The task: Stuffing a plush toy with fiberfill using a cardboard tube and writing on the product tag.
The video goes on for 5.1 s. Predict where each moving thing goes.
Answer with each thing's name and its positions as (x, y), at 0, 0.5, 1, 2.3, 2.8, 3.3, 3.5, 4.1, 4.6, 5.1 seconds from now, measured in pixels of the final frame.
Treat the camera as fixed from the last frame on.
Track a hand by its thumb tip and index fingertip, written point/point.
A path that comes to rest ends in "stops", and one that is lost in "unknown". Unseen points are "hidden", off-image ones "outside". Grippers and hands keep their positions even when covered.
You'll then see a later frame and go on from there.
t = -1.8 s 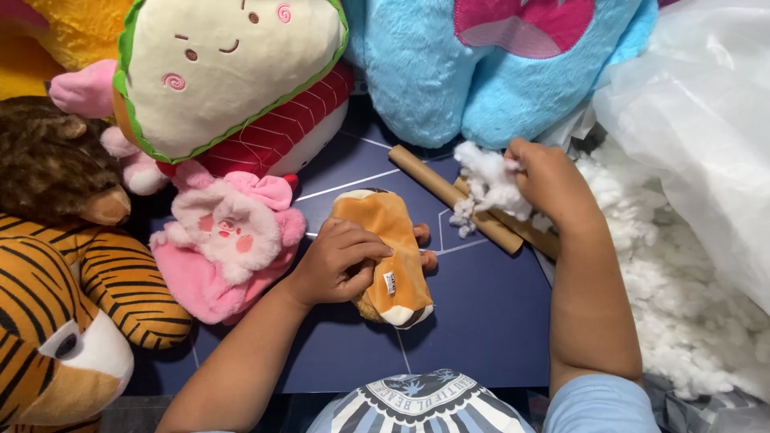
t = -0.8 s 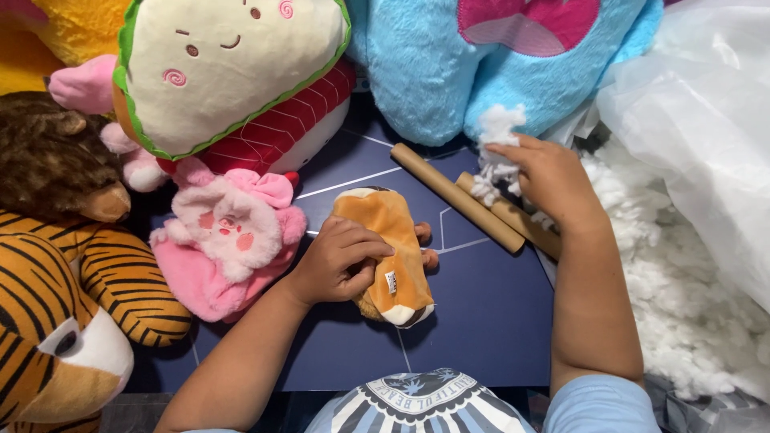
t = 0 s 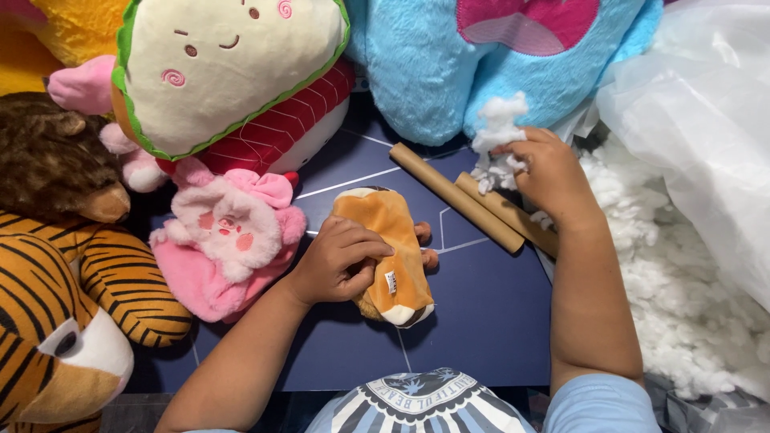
large clump of white fiberfill: (499, 141) (523, 120) (535, 108) (375, 226) (371, 217) (377, 219) (374, 211) (374, 221) (359, 208) (363, 209)
left hand: (374, 261)/(390, 255) (375, 261)/(389, 255) (370, 260)/(389, 255) (368, 268)/(375, 270) (369, 254)/(371, 258) (377, 259)/(385, 256) (375, 253)/(380, 229) (379, 253)/(383, 240) (376, 250)/(381, 243) (372, 261)/(376, 246)
right hand: (520, 169)/(510, 162) (511, 182)/(513, 105) (544, 136)/(539, 91) (390, 244)/(378, 237) (394, 255)/(375, 231) (384, 260)/(373, 258) (392, 242)/(380, 242) (385, 268)/(403, 268) (380, 264)/(381, 255) (389, 268)/(383, 262)

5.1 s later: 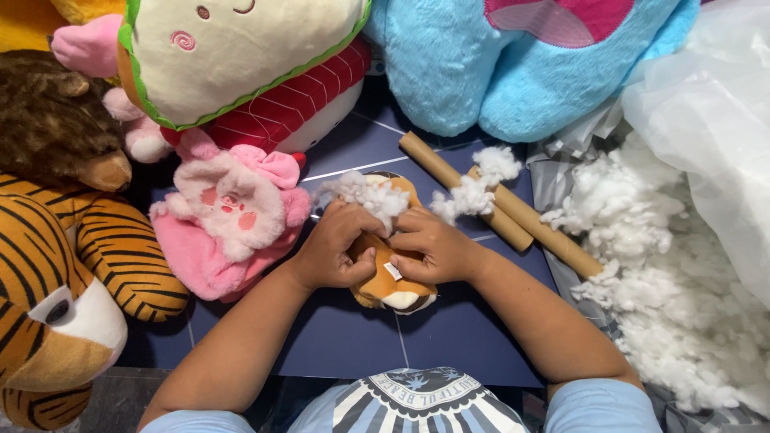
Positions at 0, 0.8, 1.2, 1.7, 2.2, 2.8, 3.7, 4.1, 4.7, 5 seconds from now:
large clump of white fiberfill: (371, 197) (372, 200) (364, 209) (369, 210) (376, 221) (376, 215) (370, 208) (383, 200) (369, 197) (368, 194)
left hand: (376, 251)/(382, 236) (371, 239)/(364, 236) (367, 253)/(356, 252) (370, 255)/(363, 251) (374, 254)/(365, 251) (378, 248)/(364, 253) (370, 251)/(359, 250) (379, 249)/(368, 249) (375, 245)/(361, 242) (382, 247)/(371, 239)
right hand: (393, 260)/(387, 253) (403, 241)/(391, 237) (389, 233)/(388, 230) (385, 264)/(384, 256) (394, 264)/(397, 262) (386, 253)/(392, 248) (373, 276)/(378, 259) (393, 230)/(393, 220) (382, 252)/(383, 247) (383, 233)/(377, 227)

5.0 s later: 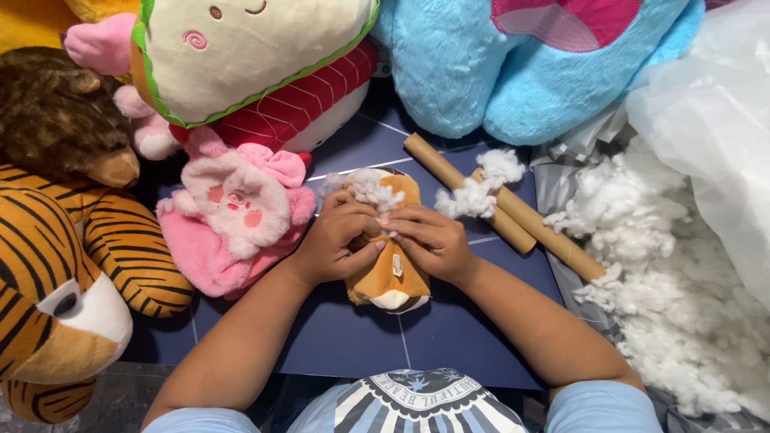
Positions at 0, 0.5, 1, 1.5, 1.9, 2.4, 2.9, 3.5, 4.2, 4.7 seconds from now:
large clump of white fiberfill: (373, 194) (381, 190) (364, 188) (386, 194) (383, 199) (363, 198) (406, 215) (393, 225) (389, 234) hidden
left hand: (386, 246)/(375, 238) (391, 243)/(382, 236) (387, 238)/(375, 231) (392, 246)/(382, 238) (391, 247)/(380, 240) (386, 240)/(378, 235) (391, 241)/(383, 234) (385, 238)/(377, 233) (381, 237)/(374, 235) (393, 259)/(381, 254)
right hand: (387, 232)/(381, 226) (391, 268)/(401, 251) (389, 235)/(385, 229) (386, 235)/(388, 228) (406, 250)/(404, 244) (387, 244)/(379, 233) (409, 243)/(393, 248) (389, 238)/(387, 215) (400, 229)/(399, 209) (391, 285)/(419, 273)

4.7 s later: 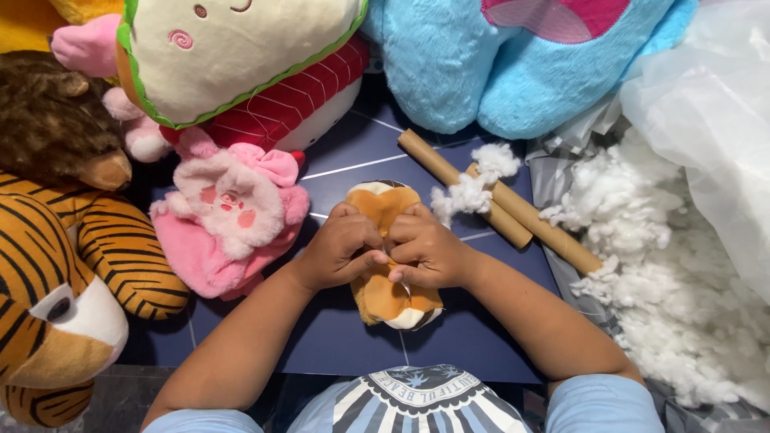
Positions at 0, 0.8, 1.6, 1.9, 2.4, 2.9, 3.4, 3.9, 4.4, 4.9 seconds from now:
small orange plush toy: (389, 254) (379, 250) (379, 247) (377, 248) (385, 250) (382, 257) (404, 257) (404, 250) (399, 244) (407, 245)
brown cardboard tube: (464, 189) (464, 189) (461, 188) (588, 162) (512, 258) (501, 273) (458, 246) (493, 197) (503, 211) (472, 255)
small tuft of white fiberfill: (475, 184) (487, 170) (522, 163) (522, 163) (522, 163) (522, 163) hidden hidden hidden hidden
left hand: (388, 258)/(376, 253) (376, 265)/(367, 245) (375, 261)/(367, 242) (376, 265)/(374, 243) (387, 254)/(376, 243) (353, 230)/(387, 207) (378, 220)/(374, 218) (389, 229)/(373, 226) (389, 234)/(369, 230) (393, 243)/(373, 247)
right hand: (386, 284)/(415, 271) (442, 245)/(430, 218) (455, 200)/(455, 168) (520, 153)/(549, 157) (425, 236)/(454, 235) (466, 229)/(450, 209) (433, 222)/(421, 188) (459, 216)/(460, 167) (454, 241)/(471, 244) (422, 249)/(449, 262)

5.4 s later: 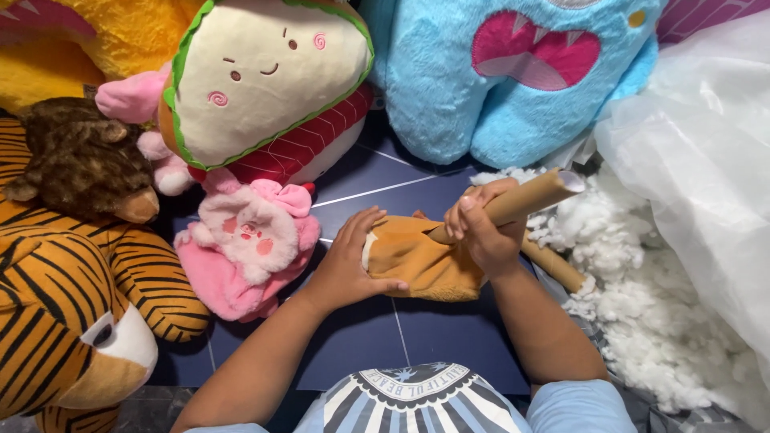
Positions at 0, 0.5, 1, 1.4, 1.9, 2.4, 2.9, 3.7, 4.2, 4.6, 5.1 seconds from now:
small orange plush toy: (419, 259) (413, 266) (408, 262) (407, 261) (405, 264) (409, 264) (410, 271) (407, 271) (406, 271) (408, 271) (408, 279)
brown cardboard tube: (507, 207) (437, 230) (433, 245) (467, 231) (482, 245) (492, 234) (498, 253) (428, 258) (418, 249) (440, 239) (435, 241)
left hand: (406, 290)/(383, 214) (388, 261)/(365, 244) (386, 259)/(365, 247) (387, 260)/(372, 250) (388, 263)/(369, 253) (396, 266)/(376, 253) (402, 277)/(379, 258) (386, 261)/(367, 251) (382, 257)/(364, 248) (386, 265)/(367, 253) (383, 264)/(365, 248)
right hand: (464, 197)/(480, 206) (416, 242)/(427, 245) (413, 246)/(417, 238) (420, 238)/(439, 241) (421, 248)/(445, 252) (448, 234)/(466, 236) (432, 258)/(459, 262) (405, 282)/(422, 281) (399, 272)/(413, 267) (406, 251)/(422, 251) (403, 265)/(419, 264)

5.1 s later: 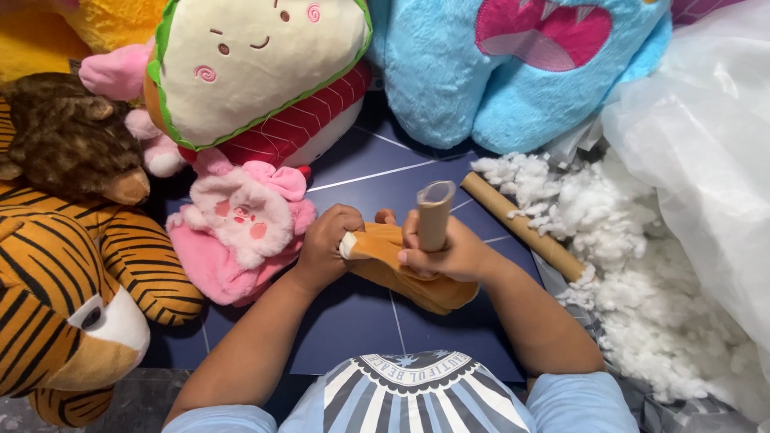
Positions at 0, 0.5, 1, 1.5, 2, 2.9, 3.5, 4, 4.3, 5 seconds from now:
small orange plush toy: (404, 265) (404, 258) (415, 270) (407, 220) (414, 223) (412, 224) (411, 231) (402, 236) (401, 240) (402, 247)
brown cardboard tube: (433, 226) (427, 227) (445, 226) (476, 208) (458, 218) (473, 215) (491, 185) (467, 194) (467, 195) (478, 194)
left hand: (380, 249)/(362, 233) (381, 247)/(363, 233) (397, 265)/(377, 205) (400, 272)/(402, 216) (401, 260)/(392, 218) (389, 256)/(395, 213) (404, 261)/(397, 211) (405, 255)/(395, 213) (407, 257)/(398, 216) (399, 270)/(397, 213)
right hand: (399, 251)/(416, 250) (407, 240)/(423, 242) (391, 256)/(411, 250) (432, 201)/(439, 213) (415, 196)/(431, 210) (426, 191)/(443, 209) (460, 168)/(477, 181) (427, 187)/(444, 196) (430, 188)/(448, 194) (447, 180)/(458, 189)

